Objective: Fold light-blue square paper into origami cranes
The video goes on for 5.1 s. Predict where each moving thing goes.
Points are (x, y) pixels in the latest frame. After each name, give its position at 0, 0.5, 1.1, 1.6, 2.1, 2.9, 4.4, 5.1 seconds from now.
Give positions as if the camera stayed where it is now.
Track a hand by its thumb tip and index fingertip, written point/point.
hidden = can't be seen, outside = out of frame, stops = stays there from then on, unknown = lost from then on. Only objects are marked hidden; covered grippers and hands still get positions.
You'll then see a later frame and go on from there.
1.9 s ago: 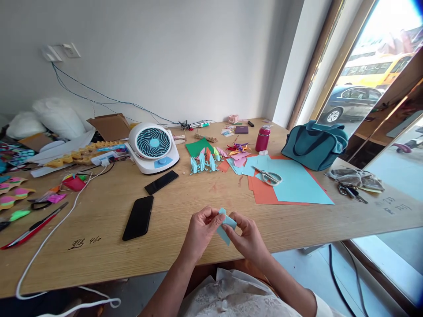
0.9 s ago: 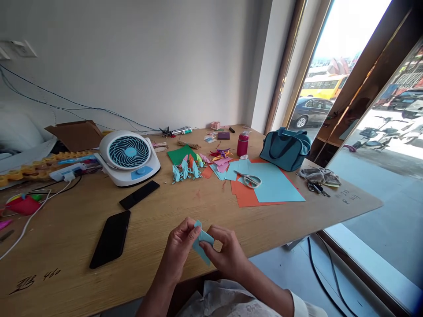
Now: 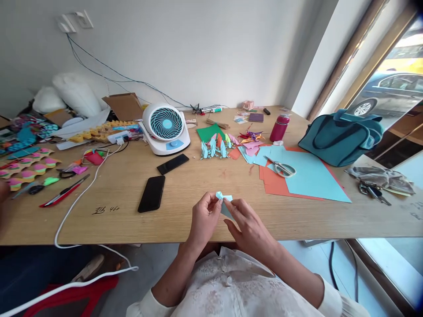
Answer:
light-blue folded origami paper: (225, 204) (228, 217) (229, 210) (226, 206) (229, 215) (228, 226) stops
left hand: (224, 200)/(222, 203) (229, 206)/(226, 210) (227, 200)/(223, 205) (226, 195)/(219, 202) (234, 201)/(227, 208) (229, 211)/(229, 211) (224, 221)/(229, 223) (222, 219)/(225, 220)
right hand: (230, 219)/(221, 201) (231, 208)/(233, 214) (227, 213)/(232, 220) (227, 218)/(232, 229) (241, 221)/(231, 213) (237, 231)/(228, 228) (239, 220)/(232, 222) (236, 216)/(234, 218)

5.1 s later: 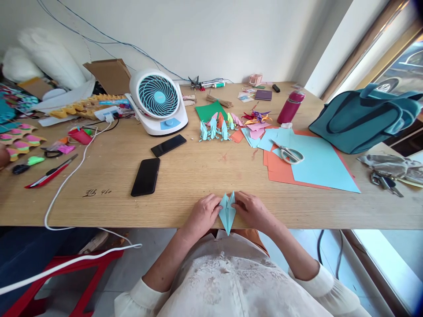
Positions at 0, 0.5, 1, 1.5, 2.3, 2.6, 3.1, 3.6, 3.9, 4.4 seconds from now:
left hand: (220, 206)/(223, 207) (226, 215)/(228, 205) (228, 218)/(229, 210) (227, 219)/(227, 212) (226, 219)/(228, 214) (225, 222)/(230, 216) (226, 223)/(232, 215) (225, 222)/(231, 214) (225, 223)/(232, 214) (223, 220)/(230, 214)
right hand: (236, 204)/(234, 206) (237, 209)/(232, 210) (236, 210)/(234, 212) (234, 206)/(236, 212) (232, 205)/(234, 207) (232, 205)/(229, 203) (239, 204)/(234, 207) (237, 216)/(227, 211) (238, 215)/(225, 208) (238, 211)/(226, 204)

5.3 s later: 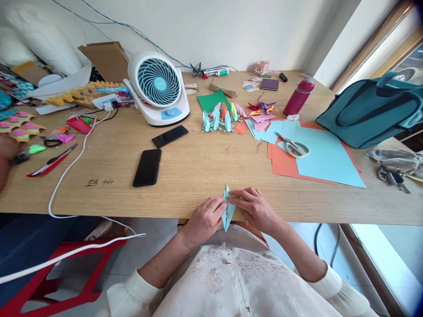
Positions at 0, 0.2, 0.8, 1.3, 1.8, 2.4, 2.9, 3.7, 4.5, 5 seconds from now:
light-blue folded origami paper: (227, 209) (227, 209) (227, 209) (227, 209) (232, 205) (229, 203) stops
left hand: (225, 214)/(230, 206) (222, 213)/(230, 207) (224, 214)/(231, 207) (226, 215)/(232, 207) (227, 209)/(234, 205) (223, 199)/(224, 201) (223, 199)/(226, 202) (226, 231)/(229, 200) (234, 227)/(234, 192) (234, 221)/(232, 190)
right hand: (241, 207)/(225, 199) (239, 206)/(225, 200) (233, 203)/(228, 201) (235, 201)/(228, 200) (236, 196)/(230, 195) (240, 204)/(229, 204) (241, 206)/(228, 204) (231, 213)/(225, 203) (228, 217)/(226, 202) (229, 217)/(226, 202)

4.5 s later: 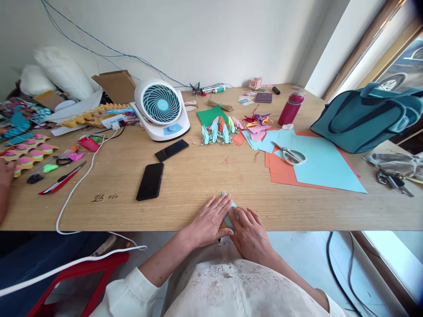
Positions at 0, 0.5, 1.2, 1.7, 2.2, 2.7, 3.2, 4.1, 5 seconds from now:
light-blue folded origami paper: (229, 212) (229, 212) (229, 219) (228, 221) (234, 216) (242, 203) (236, 203) (238, 205) (239, 197)
left hand: (236, 238)/(234, 202) (235, 231)/(232, 200) (235, 238)/(231, 208) (225, 225)/(232, 212) (227, 209)/(240, 205) (234, 193)/(239, 190) (240, 197)/(232, 206) (246, 208)/(237, 208) (235, 192)/(241, 186)
right hand: (229, 228)/(227, 212) (230, 227)/(227, 212) (239, 236)/(230, 220) (239, 238)/(227, 221) (249, 207)/(241, 213) (250, 200)/(251, 209) (242, 206)/(243, 212) (249, 199)/(252, 205) (246, 194)/(250, 198)

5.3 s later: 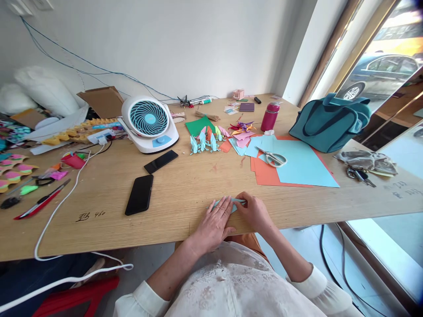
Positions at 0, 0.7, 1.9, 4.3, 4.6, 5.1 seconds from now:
light-blue folded origami paper: (228, 205) (224, 217) (227, 217) (222, 219) stops
left hand: (235, 227)/(234, 204) (239, 250)/(235, 215) (229, 235)/(232, 213) (219, 234)/(224, 219) stops
right hand: (236, 201)/(236, 203) (236, 243)/(232, 218) (237, 237)/(234, 215) (229, 227)/(225, 215) (231, 230)/(226, 216) (225, 231)/(225, 216)

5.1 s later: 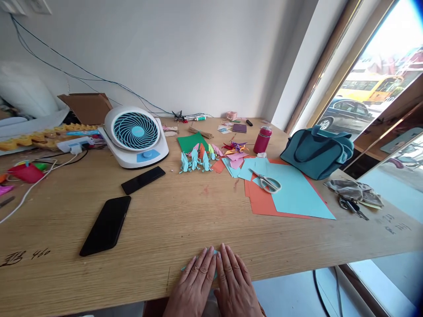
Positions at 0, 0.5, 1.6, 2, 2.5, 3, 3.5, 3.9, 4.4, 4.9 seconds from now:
light-blue folded origami paper: (210, 262) (210, 261) (209, 271) (208, 274) (206, 279) (211, 278) (212, 229) (210, 222) stops
left hand: (211, 284)/(216, 258) (210, 282)/(216, 255) (203, 291)/(215, 267) (201, 294)/(213, 270) (202, 297)/(214, 276) (202, 283)/(218, 272) (208, 232)/(214, 228) (207, 221)/(210, 221) (207, 223)/(210, 223) (206, 223)/(208, 225)
right hand: (216, 279)/(216, 257) (219, 276)/(215, 254) (229, 287)/(215, 265) (230, 290)/(214, 268) (224, 292)/(214, 274) (217, 286)/(213, 280) (220, 229)/(216, 228) (216, 222)/(212, 220) (215, 223)/(213, 224) (214, 223)/(209, 221)

